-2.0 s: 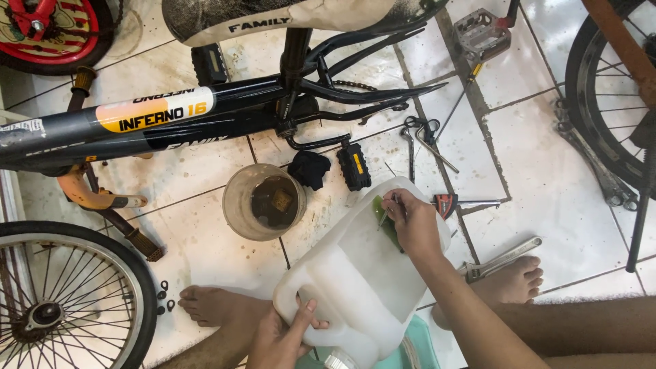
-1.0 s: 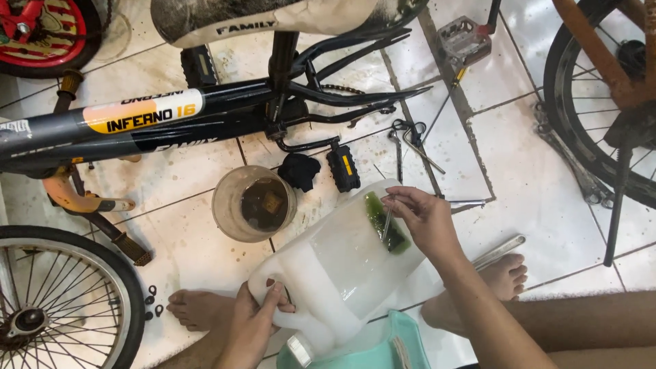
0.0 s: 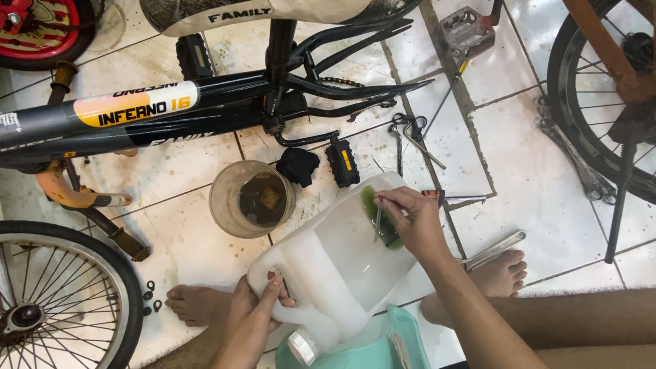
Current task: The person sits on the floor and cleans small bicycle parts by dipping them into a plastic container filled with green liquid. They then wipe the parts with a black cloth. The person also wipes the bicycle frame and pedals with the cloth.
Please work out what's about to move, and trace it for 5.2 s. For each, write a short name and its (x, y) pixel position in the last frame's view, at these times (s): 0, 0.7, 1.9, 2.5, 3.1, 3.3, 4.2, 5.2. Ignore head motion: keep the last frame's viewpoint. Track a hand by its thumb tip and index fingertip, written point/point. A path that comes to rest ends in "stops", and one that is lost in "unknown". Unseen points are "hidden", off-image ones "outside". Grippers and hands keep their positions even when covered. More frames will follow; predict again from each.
thin metal hex key: (378, 220) (374, 206) (381, 215) (371, 223) (374, 223) (374, 224) (379, 237) (379, 240)
left hand: (277, 280)/(278, 280) (280, 280)/(279, 276) (283, 277)/(285, 274) (282, 270)/(282, 266) (285, 268)/(285, 266) (285, 270)/(284, 267) stops
right hand: (381, 204)/(377, 197) (383, 208)/(374, 200) (387, 213)/(377, 200) (376, 218)/(370, 209) (378, 220)/(372, 214) (379, 219)/(374, 215) (378, 222)/(374, 217) (379, 226)/(371, 223)

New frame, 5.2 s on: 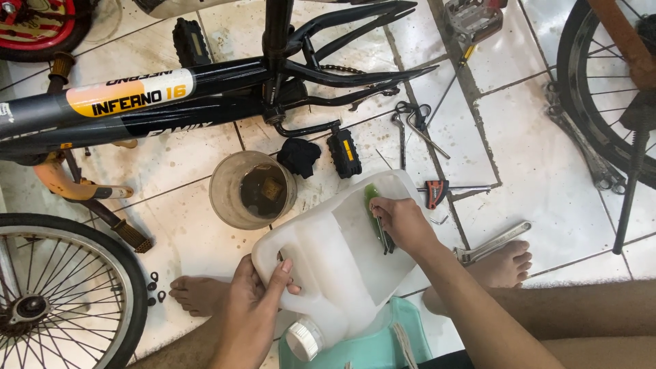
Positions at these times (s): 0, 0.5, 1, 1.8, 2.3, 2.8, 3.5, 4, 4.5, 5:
right hand: (381, 218)/(373, 215) (380, 216)/(375, 216) (379, 217)/(371, 217) (382, 211)/(373, 202) (380, 213)/(374, 213) (383, 220)/(379, 217) (382, 223)/(374, 216) (382, 221)/(380, 223) (385, 224)/(379, 224) (391, 227)/(378, 222)

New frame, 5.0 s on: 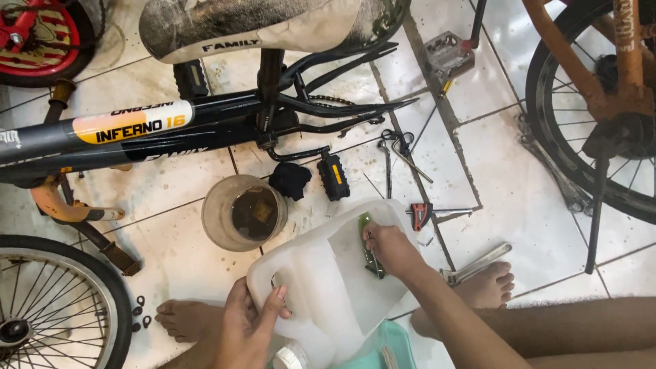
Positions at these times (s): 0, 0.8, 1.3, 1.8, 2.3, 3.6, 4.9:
thin metal hex key: (373, 256) (364, 260) (358, 263) (357, 260) (352, 243) (315, 197) (288, 195)
small dark bolt: hidden (358, 279) (351, 281) (351, 277) (346, 259) (309, 208) (292, 218)
left hand: (282, 296)/(277, 283) (283, 295)/(277, 283) (277, 298)/(274, 285) (258, 294)/(261, 290) (241, 290)/(246, 295) (202, 258)/(225, 270) (194, 312)/(203, 321)
right hand: (380, 247)/(368, 243) (366, 244)/(361, 241) (359, 241)/(357, 239) (363, 235)/(360, 232) (362, 220)/(361, 218) (332, 177)/(330, 175) (304, 175)/(304, 173)

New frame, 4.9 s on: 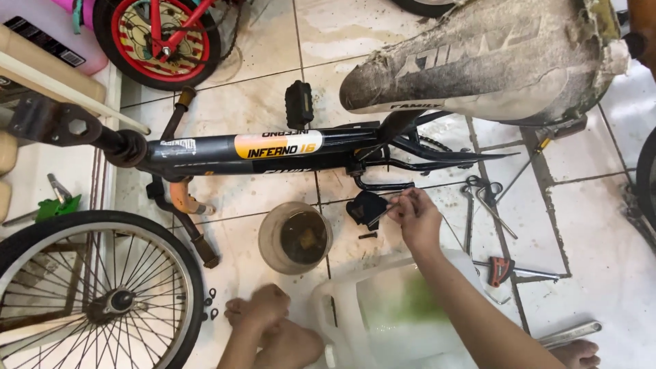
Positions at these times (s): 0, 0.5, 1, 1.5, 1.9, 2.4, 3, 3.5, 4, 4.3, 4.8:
white cut-open plastic jug: (398, 313) (402, 307) (439, 291) (568, 232) (584, 221) (617, 235) stops
thin metal hex key: (383, 213) (478, 253) (570, 235) (646, 230) (636, 225) outside (497, 257) (454, 263) stops
black cloth: (365, 208) (365, 208) (365, 208) (365, 208) (365, 208) (365, 208) (365, 208) (365, 208) (383, 216) (386, 236) (383, 234)
left hand: (279, 302)/(284, 313) (328, 310)/(333, 301) (356, 296)/(357, 280) (511, 202)/(491, 196) (531, 167)/(515, 158) (510, 202)/(524, 184) (385, 283)/(389, 266) (382, 240)/(383, 210) (375, 210)/(372, 204) (379, 247)/(379, 235) (379, 247)/(379, 229)
right hand: (402, 197)/(402, 195) (506, 241)/(503, 235) (578, 240)/(568, 230) (654, 241)/(649, 240) (634, 253)/(635, 254) (646, 252)/(645, 251) (488, 245)/(485, 237) (465, 251)/(465, 248) (458, 257)/(455, 253) stops

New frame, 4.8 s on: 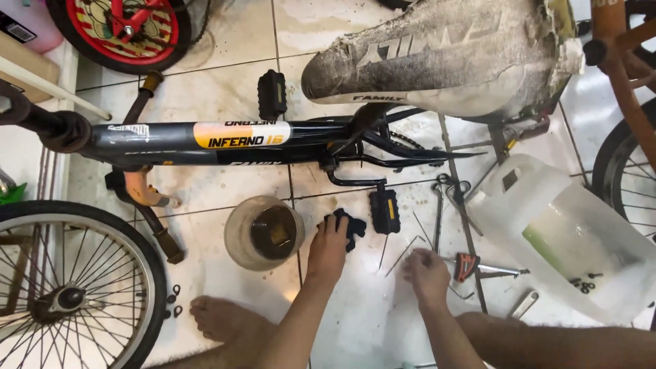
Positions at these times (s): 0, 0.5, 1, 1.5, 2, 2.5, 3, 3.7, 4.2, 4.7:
black cloth: (346, 229) (347, 227) (337, 264) (347, 236) (346, 233) (351, 249) (346, 248) (366, 234) (370, 228) (375, 231)
left hand: (341, 241)/(342, 223) (339, 232)/(340, 225) (332, 262)/(327, 258) (348, 233)/(349, 224) (346, 241)/(352, 225) (347, 256)/(339, 230) (338, 254)/(331, 231) (363, 245)/(361, 225) (362, 248)/(358, 237) (362, 238)/(341, 201)
right hand: (415, 256)/(413, 253) (406, 248)/(407, 251) (356, 278)/(354, 268) (357, 280)/(354, 267) (374, 289)/(371, 290) (372, 269)/(372, 266) (347, 276)/(353, 276) (368, 257)/(374, 234) (380, 248)/(374, 233) (385, 243)/(386, 231)

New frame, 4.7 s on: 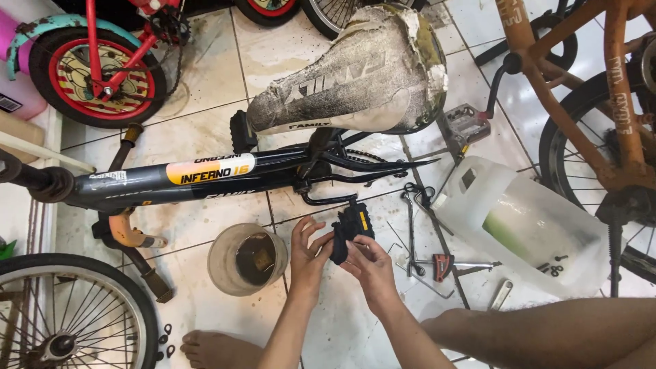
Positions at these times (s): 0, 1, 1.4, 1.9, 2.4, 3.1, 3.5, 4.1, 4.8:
black cloth: (342, 240) (339, 243) (341, 243) (343, 247) (348, 240) (342, 247) (338, 252) (333, 252) (331, 235)
left hand: (332, 248)/(310, 216) (323, 254)/(331, 243) (329, 253)/(331, 240) (336, 255)/(342, 245) (337, 246)/(346, 238) (330, 250)/(336, 239) (330, 262)/(332, 245) (327, 252)/(334, 250) (317, 241)/(325, 237)
right hand: (352, 249)/(353, 239) (364, 251)/(358, 245) (359, 252)/(354, 246) (350, 257)/(352, 253) (371, 243)/(360, 241) (362, 254)/(353, 258) (339, 270)/(341, 253) (338, 270)/(336, 256) (353, 243)/(340, 245)

